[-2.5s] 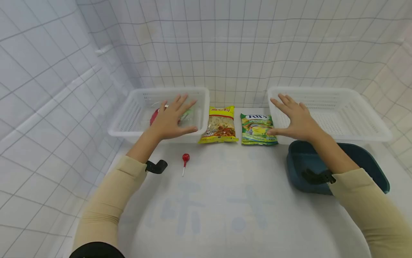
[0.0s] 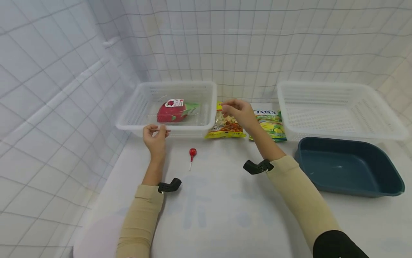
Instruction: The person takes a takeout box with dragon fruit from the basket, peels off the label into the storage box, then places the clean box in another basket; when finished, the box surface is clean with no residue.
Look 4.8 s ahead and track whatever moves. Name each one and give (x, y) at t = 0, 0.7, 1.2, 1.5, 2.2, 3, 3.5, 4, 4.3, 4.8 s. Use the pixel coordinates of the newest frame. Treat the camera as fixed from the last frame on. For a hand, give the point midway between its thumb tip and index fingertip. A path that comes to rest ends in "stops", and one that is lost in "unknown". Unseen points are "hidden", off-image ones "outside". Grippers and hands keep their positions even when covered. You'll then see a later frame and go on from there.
clear plastic takeout box with dragon fruit: (178, 112) (178, 112) (178, 112) (178, 112) (178, 112) (173, 111) (171, 109) (176, 102) (180, 100) (190, 94)
white and red fruit label sticker: (174, 103) (174, 103) (174, 103) (174, 103) (174, 103) (168, 104) (168, 101) (174, 92) (178, 89) (189, 84)
right hand: (216, 106) (201, 97) (192, 98) (189, 98) (186, 107) (187, 103) (188, 100) (196, 94) (201, 92) (212, 88)

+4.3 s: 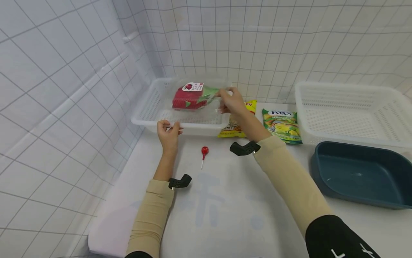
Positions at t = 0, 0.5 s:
clear plastic takeout box with dragon fruit: (194, 97) (205, 91)
white and red fruit label sticker: (193, 87) (204, 82)
right hand: (215, 90) (226, 86)

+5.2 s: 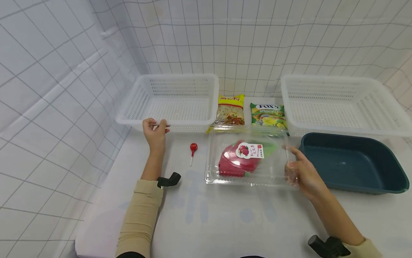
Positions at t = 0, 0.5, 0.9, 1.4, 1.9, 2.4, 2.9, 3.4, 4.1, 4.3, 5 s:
left hand: (153, 122) (153, 121) (153, 121) (154, 121) (155, 121) (160, 121) (175, 130) (205, 149) (208, 151) stops
right hand: (279, 156) (275, 159) (275, 160) (275, 160) (275, 158) (276, 154) (271, 153) (254, 151) (252, 151) (252, 152) (251, 154)

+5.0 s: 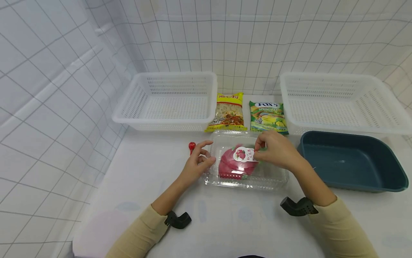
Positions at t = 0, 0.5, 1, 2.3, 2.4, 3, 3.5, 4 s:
white and red fruit label sticker: (245, 154) (245, 154) (245, 154) (265, 147) (269, 147) (290, 148) (306, 150) (322, 154)
right hand: (250, 154) (249, 153) (249, 150) (271, 144) (276, 143) (297, 145) (313, 146) (327, 149)

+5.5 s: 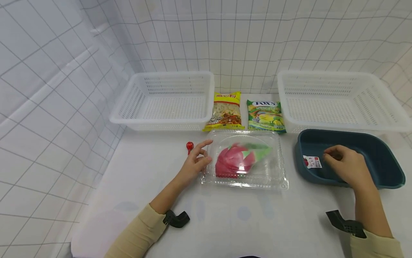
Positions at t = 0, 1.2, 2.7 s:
clear plastic takeout box with dragon fruit: (245, 160) (244, 156) (258, 113)
left hand: (205, 149) (205, 147) (213, 103)
right hand: (317, 154) (362, 127) (359, 126)

